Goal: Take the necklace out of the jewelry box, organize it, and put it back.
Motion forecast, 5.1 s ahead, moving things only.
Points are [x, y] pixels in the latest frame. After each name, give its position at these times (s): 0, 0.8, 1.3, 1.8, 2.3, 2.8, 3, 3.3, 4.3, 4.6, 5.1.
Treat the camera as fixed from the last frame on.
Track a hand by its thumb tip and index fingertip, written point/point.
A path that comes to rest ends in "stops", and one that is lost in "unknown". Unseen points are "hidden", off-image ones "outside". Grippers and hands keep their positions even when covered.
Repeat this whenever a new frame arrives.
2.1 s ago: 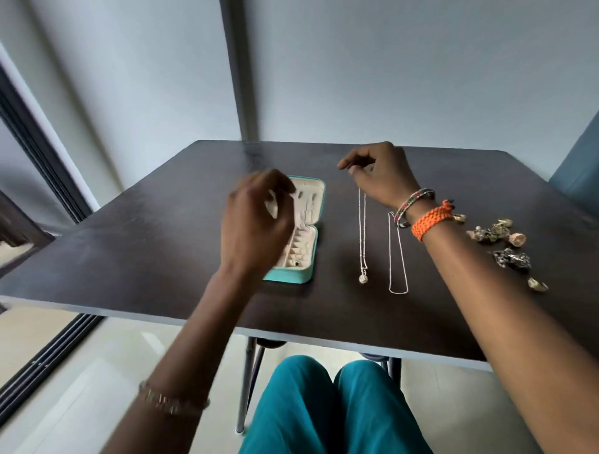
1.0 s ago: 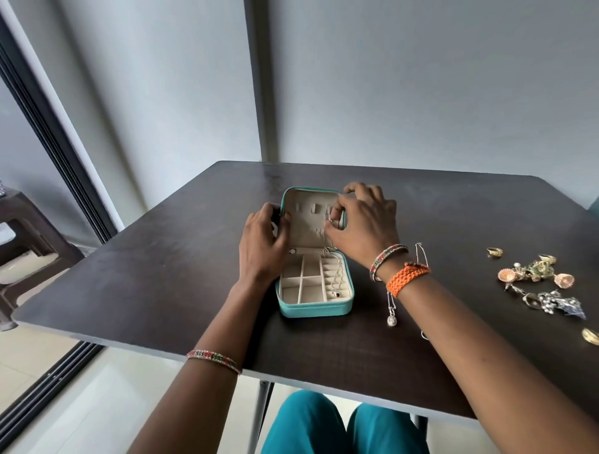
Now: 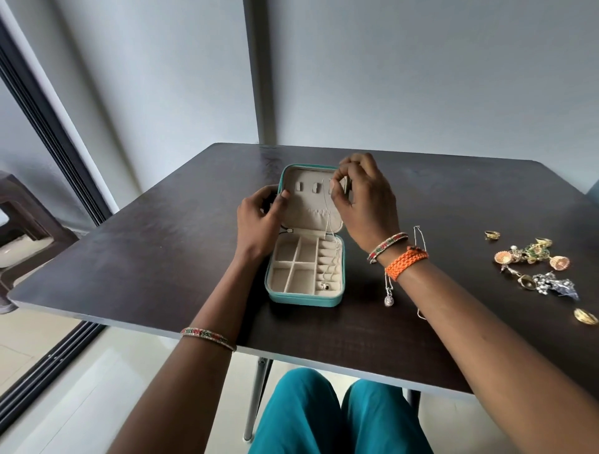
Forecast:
teal jewelry box: [308, 238] [276, 274] stops
silver necklace with heart pendant: [329, 239] [296, 203] [330, 120] [350, 162] [331, 190] [320, 242] [345, 232] [332, 263] [345, 239] [337, 213] [335, 272]
left hand: [285, 193]/[292, 194] [264, 129]/[307, 144] [313, 133]/[341, 155] [306, 166]/[324, 174] [315, 167]/[330, 178] [335, 204]/[326, 176] [323, 209]/[311, 188] [323, 214]/[330, 217] [268, 194]/[268, 203] [251, 201]/[253, 206] [316, 167]/[318, 184]
right hand: [336, 183]/[338, 182] [292, 142]/[283, 137] [343, 41]/[327, 42] [354, 85]/[342, 83] [364, 140]/[352, 144] [338, 185]/[339, 195] [338, 190]/[343, 206] [354, 175]/[350, 197] [397, 184]/[408, 201] [412, 190]/[420, 203] [356, 212]/[335, 235]

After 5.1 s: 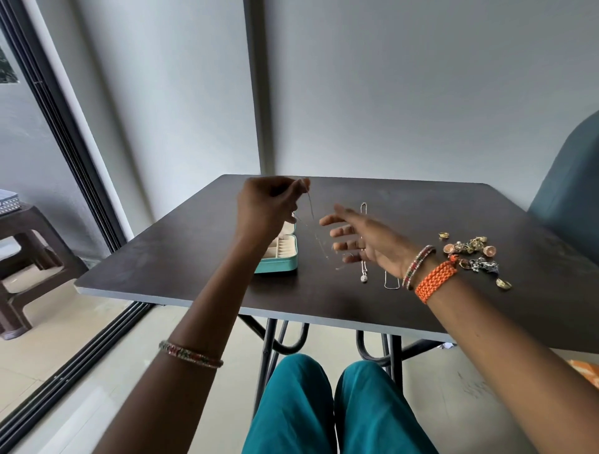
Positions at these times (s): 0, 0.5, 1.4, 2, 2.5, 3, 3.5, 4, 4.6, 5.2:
silver necklace with heart pendant: [318, 234] [332, 244] [313, 213] [335, 234] [335, 236] [333, 239] [346, 238] stops
plain silver chain: [391, 279] [391, 279] [391, 279] [391, 279] [391, 279] [391, 279] [391, 279] [391, 279] [390, 262] [389, 232]
left hand: [306, 179]/[307, 189] [290, 191]/[289, 194] [239, 221]/[250, 219] [307, 263]/[313, 254] [335, 273]/[330, 276] [346, 278]/[329, 287] [329, 257]/[328, 260] [372, 209]/[379, 212] [371, 209]/[377, 211] [383, 206]/[382, 211]
right hand: [333, 208]/[321, 227] [350, 190]/[349, 199] [366, 198]/[365, 201] [366, 213]/[362, 213] [347, 221]/[344, 217] [344, 221]/[342, 218] [356, 196]/[352, 196] [393, 221]/[391, 222] [389, 227]/[389, 229] [394, 194]/[391, 197]

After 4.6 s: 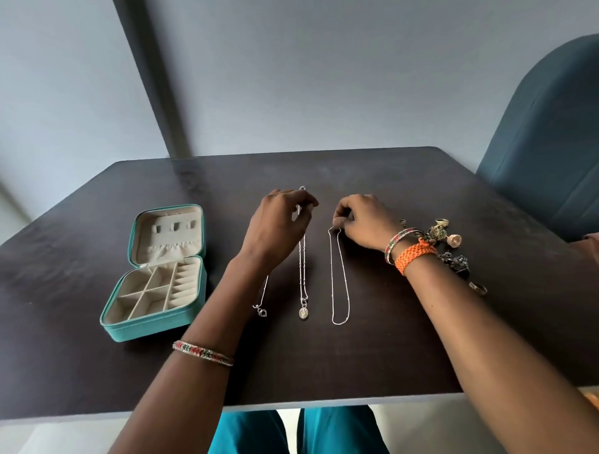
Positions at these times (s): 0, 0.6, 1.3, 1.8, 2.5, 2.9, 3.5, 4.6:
plain silver chain: [338, 276] [331, 251] [306, 197] [329, 203] [288, 189] [307, 207] [306, 218] [316, 211]
left hand: [308, 202]/[316, 203] [322, 200]/[321, 206] [252, 162]/[282, 152] [310, 187]/[317, 201] [247, 166]/[289, 174] [289, 181]/[311, 205] [297, 186]/[308, 204] [316, 194]/[329, 194]
right hand: [335, 220]/[335, 223] [335, 180]/[332, 187] [345, 200]/[328, 192] [350, 180]/[345, 161] [305, 216]/[298, 221] [307, 208]/[306, 209] [304, 216]/[291, 204] [322, 201]/[318, 203]

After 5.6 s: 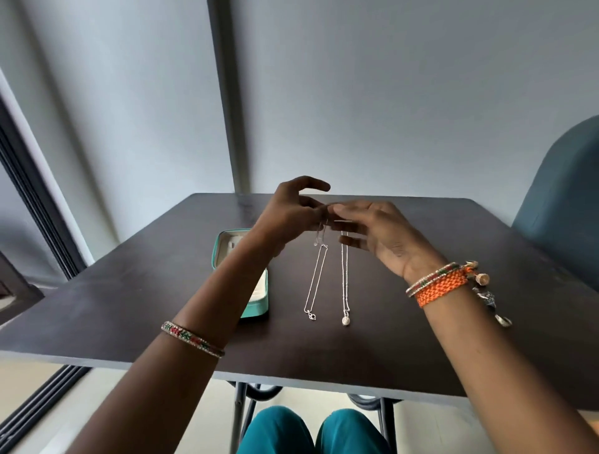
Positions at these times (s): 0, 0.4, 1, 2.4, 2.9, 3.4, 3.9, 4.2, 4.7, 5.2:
teal jewelry box: [245, 279] [245, 279] [245, 279] [245, 279] [245, 279] [245, 279] [232, 279] [230, 276] [222, 277] [229, 277]
plain silver chain: [321, 230] [316, 221] [300, 217] [306, 248] [284, 239] [247, 245] [228, 250] [224, 249] [232, 248] [231, 241]
left hand: [332, 209]/[327, 190] [317, 203]/[317, 182] [292, 194]/[278, 170] [304, 229]/[298, 195] [284, 231]/[276, 209] [205, 230]/[209, 243] [217, 238]/[221, 238] [211, 236]/[219, 232] [210, 237]/[215, 226] [219, 235]/[218, 223]
right hand: [334, 210]/[328, 211] [319, 217]/[315, 213] [305, 232]/[304, 236] [303, 229]/[300, 220] [287, 233]/[285, 225] [245, 226]/[243, 230] [221, 236]/[222, 241] [218, 234]/[218, 240] [222, 228]/[223, 229] [228, 228]/[228, 227]

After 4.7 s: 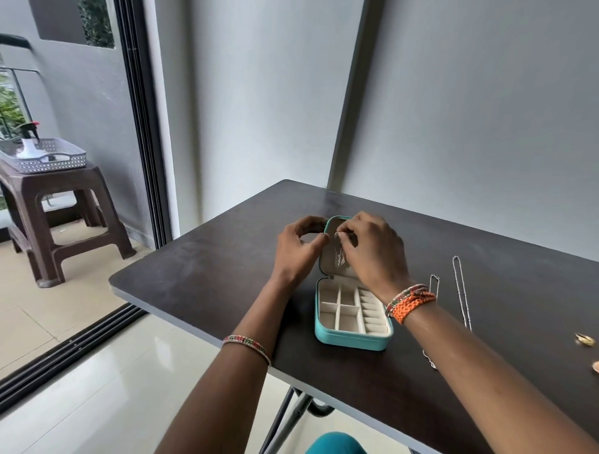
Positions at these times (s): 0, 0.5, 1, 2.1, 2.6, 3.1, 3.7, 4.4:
teal jewelry box: [348, 288] [349, 288] [349, 286] [344, 274] [344, 274] [343, 276] [342, 277] [347, 278]
plain silver chain: [339, 252] [339, 243] [340, 245] [339, 240] [339, 239] [338, 242] [336, 253] [336, 253]
left hand: [329, 236]/[335, 226] [336, 236]/[335, 222] [338, 235]/[335, 220] [328, 228]/[335, 215] [329, 227]/[333, 218] [326, 236]/[330, 225] [321, 241]/[319, 231] [422, 255]/[427, 246]
right hand: [342, 230]/[341, 231] [347, 230]/[346, 229] [347, 222]/[361, 222] [349, 264]/[337, 254] [348, 262]/[335, 245] [345, 264]/[332, 254] [414, 244]/[400, 238] [442, 270]/[439, 267]

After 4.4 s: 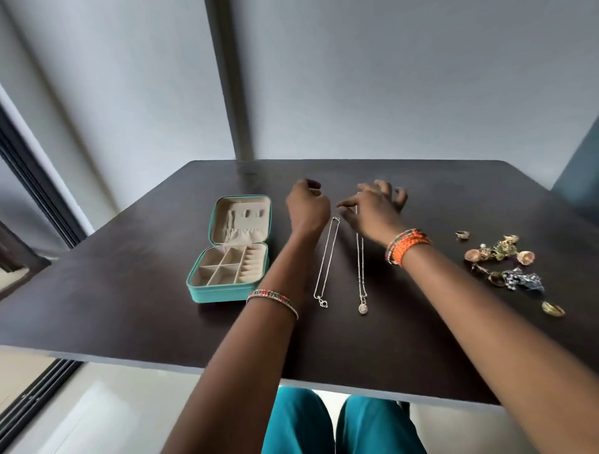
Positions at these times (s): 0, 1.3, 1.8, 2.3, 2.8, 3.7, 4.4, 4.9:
silver necklace with heart pendant: [327, 263] [344, 181] [347, 192] [348, 205] [357, 196] [346, 186] [330, 179] [337, 192]
left hand: [313, 202]/[319, 191] [296, 162]/[305, 182] [287, 163]/[310, 149] [317, 160]/[346, 168] [342, 171]/[359, 186] [324, 177]/[331, 180] [294, 158]/[326, 157] [317, 170]/[345, 187]
right hand: [338, 210]/[338, 208] [399, 169]/[396, 169] [388, 156]/[387, 161] [337, 189]/[323, 182] [365, 170]/[350, 163] [354, 179]/[353, 192] [341, 193]/[344, 206] [339, 198]/[329, 196]

